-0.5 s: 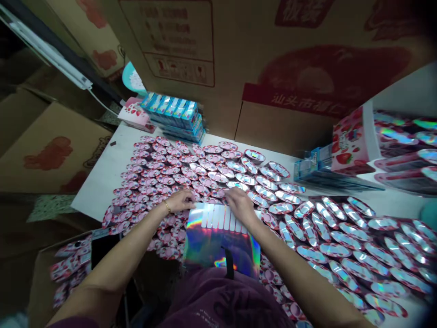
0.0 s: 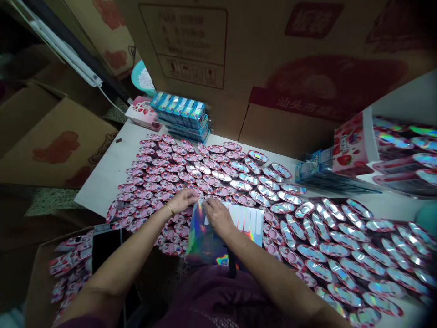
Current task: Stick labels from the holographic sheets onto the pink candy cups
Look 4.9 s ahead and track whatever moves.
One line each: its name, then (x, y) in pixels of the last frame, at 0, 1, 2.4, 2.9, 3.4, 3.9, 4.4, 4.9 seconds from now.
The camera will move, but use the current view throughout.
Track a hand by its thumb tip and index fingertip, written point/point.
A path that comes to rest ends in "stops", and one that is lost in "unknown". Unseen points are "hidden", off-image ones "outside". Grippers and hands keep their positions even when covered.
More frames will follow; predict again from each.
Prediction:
holographic label strip: hidden (206, 210) (236, 154) (236, 154) (216, 149) stops
holographic label strip: hidden hidden hidden hidden hidden hidden (198, 209) (221, 171)
left hand: (199, 200)/(197, 201) (203, 200)/(199, 206) (232, 151)/(230, 154) (229, 151)/(228, 151) (199, 202)/(200, 199) (198, 200)/(198, 199) (197, 201)/(199, 201) (212, 175)/(214, 172)
right hand: (206, 209)/(201, 203) (209, 211)/(204, 208) (245, 151)/(245, 154) (246, 153)/(245, 154) (211, 190)/(207, 189) (202, 207)/(196, 201) (201, 210)/(197, 211) (231, 168)/(231, 169)

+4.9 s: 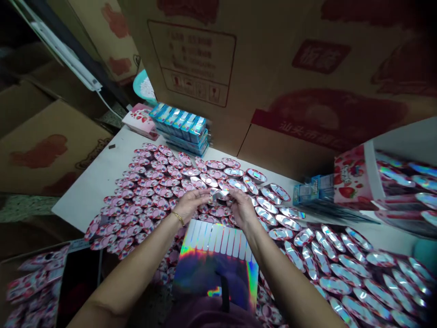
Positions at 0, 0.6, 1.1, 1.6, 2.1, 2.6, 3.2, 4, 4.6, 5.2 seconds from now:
holographic label sheet: (216, 263) (216, 263) (216, 263) (216, 259) (218, 264) (229, 272) (226, 309) (198, 326) (193, 311) (202, 275)
holographic label strip: (220, 193) (230, 162) (232, 162) (233, 165) (233, 165) hidden hidden hidden hidden hidden
left hand: (210, 196)/(211, 192) (224, 160)/(224, 156) (225, 157)/(224, 151) (191, 246)/(190, 224) (184, 257)/(180, 223) (181, 270)/(190, 250) (168, 325)/(179, 311) outside (186, 299)/(176, 293) (236, 278)/(231, 279)
right hand: (231, 191)/(230, 191) (241, 163)/(239, 166) (240, 164)/(239, 163) (266, 261)/(266, 253) (272, 295)/(277, 277) (293, 313)/(294, 291) outside outside outside (254, 296)/(247, 279)

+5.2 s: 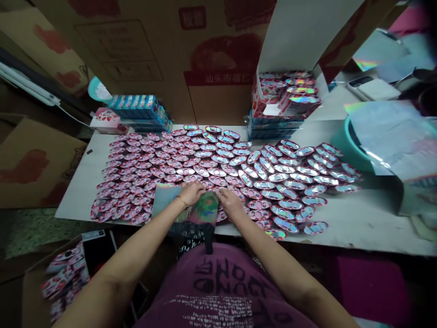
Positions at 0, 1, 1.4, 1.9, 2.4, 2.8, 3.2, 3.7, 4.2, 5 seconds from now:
holographic label sheet: (186, 205) (183, 200) (183, 200) (183, 200) (183, 200) (180, 201) (181, 200) (182, 196) (182, 196) (179, 199)
holographic label strip: hidden (227, 182) (229, 169) stops
holographic label strip: hidden hidden hidden hidden hidden hidden (207, 195) (215, 176) (217, 171) (217, 171)
left hand: (205, 192)/(204, 195) (222, 182)/(222, 178) (223, 169)/(224, 167) (223, 163)/(228, 162) (211, 161)/(212, 161) (194, 184)/(194, 185) (194, 184)/(195, 184) (212, 170)/(212, 168) (210, 168)/(214, 161) (194, 183)/(193, 183)
right hand: (221, 198)/(214, 191) (232, 181)/(232, 182) (237, 173)/(237, 174) (238, 172)/(236, 173) (233, 173)/(233, 171) (206, 190)/(203, 185) (209, 189)/(207, 192) (222, 172)/(223, 175) (224, 171)/(223, 173) (203, 190)/(200, 186)

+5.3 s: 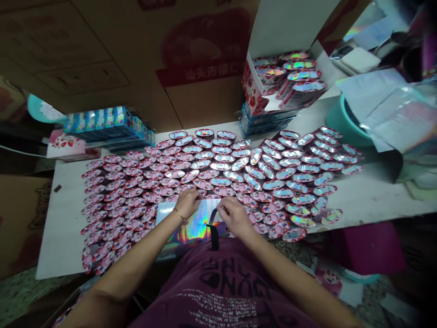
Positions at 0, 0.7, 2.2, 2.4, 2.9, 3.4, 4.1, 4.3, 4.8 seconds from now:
holographic label strip: (214, 215) (243, 187) stops
holographic label strip: hidden hidden (238, 207) (254, 204) (264, 196) stops
left hand: (203, 199)/(204, 199) (237, 186)/(237, 180) (223, 198)/(225, 200) (251, 204)/(248, 199) (259, 193)/(259, 189) (237, 191)/(237, 186) (195, 205)/(190, 208) stops
right hand: (220, 206)/(219, 210) (254, 189)/(253, 190) (245, 207)/(244, 212) (266, 203)/(265, 208) (276, 196)/(275, 199) (280, 200)/(280, 195) (270, 206)/(265, 196) (218, 208)/(213, 201) (202, 215)/(200, 214)

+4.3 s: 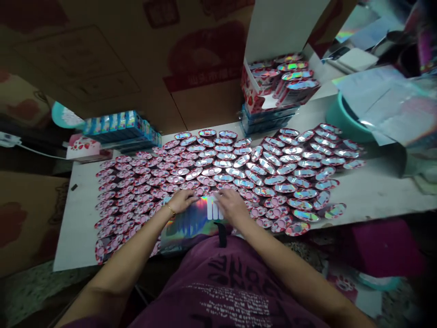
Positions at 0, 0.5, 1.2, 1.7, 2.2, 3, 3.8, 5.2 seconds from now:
holographic label strip: hidden hidden hidden hidden hidden (229, 213) (287, 209) (285, 200)
left hand: (200, 198)/(195, 203) (198, 198)/(195, 202) (243, 192)/(244, 186) (242, 187)/(244, 180) (200, 202)/(195, 201) (213, 194)/(215, 192) (276, 207)/(274, 206) (274, 202)/(270, 205)
right hand: (221, 200)/(217, 194) (207, 207)/(205, 207) (260, 199)/(259, 199) (259, 198)/(259, 198) (221, 203)/(217, 196) (230, 208)/(228, 211) (291, 205)/(288, 207) (290, 197)/(288, 199)

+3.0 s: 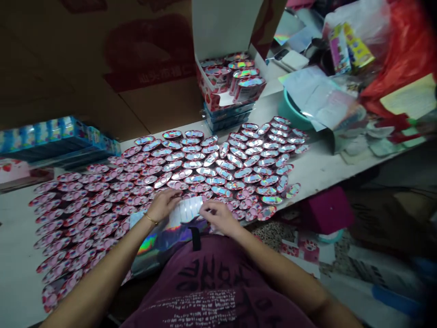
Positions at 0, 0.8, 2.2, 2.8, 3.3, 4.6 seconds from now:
holographic label strip: (199, 217) (254, 199) (253, 191) (252, 192) (246, 193) hidden
left hand: (184, 200)/(186, 196) (246, 199)/(244, 198) (244, 194)/(242, 198) (238, 194)/(233, 194) (163, 210)/(160, 210) (244, 218)/(240, 211)
right hand: (201, 211)/(200, 214) (258, 195)/(256, 196) (256, 187)/(256, 189) (261, 186)/(260, 185) (175, 207)/(171, 201) (260, 219)/(260, 221)

